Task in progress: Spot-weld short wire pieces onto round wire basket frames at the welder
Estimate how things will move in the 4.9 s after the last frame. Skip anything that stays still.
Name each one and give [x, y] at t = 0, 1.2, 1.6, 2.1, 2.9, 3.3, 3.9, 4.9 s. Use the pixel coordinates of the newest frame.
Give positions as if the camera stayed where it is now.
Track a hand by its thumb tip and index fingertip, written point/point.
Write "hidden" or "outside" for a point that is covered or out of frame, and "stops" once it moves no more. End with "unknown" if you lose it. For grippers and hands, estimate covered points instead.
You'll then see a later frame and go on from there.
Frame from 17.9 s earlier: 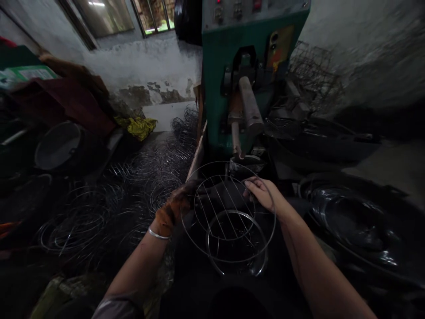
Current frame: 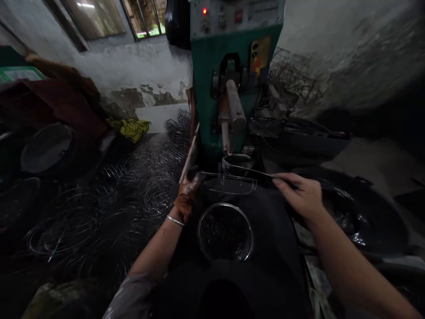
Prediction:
round wire basket frame: [230, 184] [219, 174] [222, 182] [220, 182] [221, 178] [219, 179] [221, 172] [226, 169]
thin wire ring: [238, 175] [218, 167] [219, 175] [216, 174] [219, 173] [217, 174] [219, 169] [225, 165]
right hand: [275, 181]/[271, 178] [236, 168]/[232, 168] [234, 175]/[229, 176] [236, 174]/[231, 176] [231, 168]/[228, 171] [229, 173]/[227, 176] [227, 164]/[228, 169] [233, 160]/[234, 164]

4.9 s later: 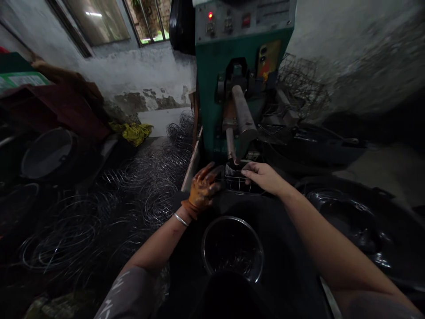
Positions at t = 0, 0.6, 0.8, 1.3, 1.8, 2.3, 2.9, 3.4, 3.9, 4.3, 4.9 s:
round wire basket frame: [234, 181] [234, 180] [234, 180] [236, 176] [236, 171] [236, 170] [236, 170] [240, 171] [237, 171] [234, 175] [237, 176]
thin wire ring: [232, 176] [233, 175] [232, 174] [234, 170] [236, 165] [235, 162] [235, 162] [240, 161] [237, 163] [234, 168] [237, 170]
left hand: [221, 191]/[223, 185] [224, 188]/[225, 179] [223, 188]/[224, 180] [222, 186]/[224, 178] [222, 180]/[225, 169] [224, 174]/[226, 166] [223, 176]/[225, 166] [223, 178]/[226, 167] [217, 177]/[218, 166] [214, 178]/[216, 169] [219, 181]/[219, 172]
right hand: [242, 171]/[242, 175] [244, 177]/[239, 177] [244, 175]/[243, 177] [244, 172]/[244, 174] [245, 167]/[244, 168] [245, 165]/[245, 166] [245, 165]/[245, 166] [258, 168]/[256, 164] [256, 170]/[253, 165] [254, 177]/[250, 173] [255, 177]/[253, 174]

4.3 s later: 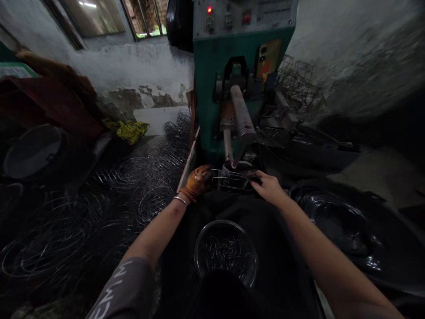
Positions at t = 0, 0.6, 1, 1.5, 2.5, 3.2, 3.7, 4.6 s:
round wire basket frame: [230, 179] [234, 180] [233, 181] [234, 182] [233, 179] [234, 185] [234, 182] [236, 187]
thin wire ring: [230, 172] [234, 174] [233, 174] [234, 175] [233, 173] [234, 179] [235, 176] [236, 180]
left hand: [210, 182]/[212, 172] [215, 185]/[215, 175] [214, 184]/[215, 175] [218, 189]/[221, 179] [217, 184]/[217, 174] [219, 192]/[221, 184] [219, 186]/[221, 179] [222, 195]/[223, 189]

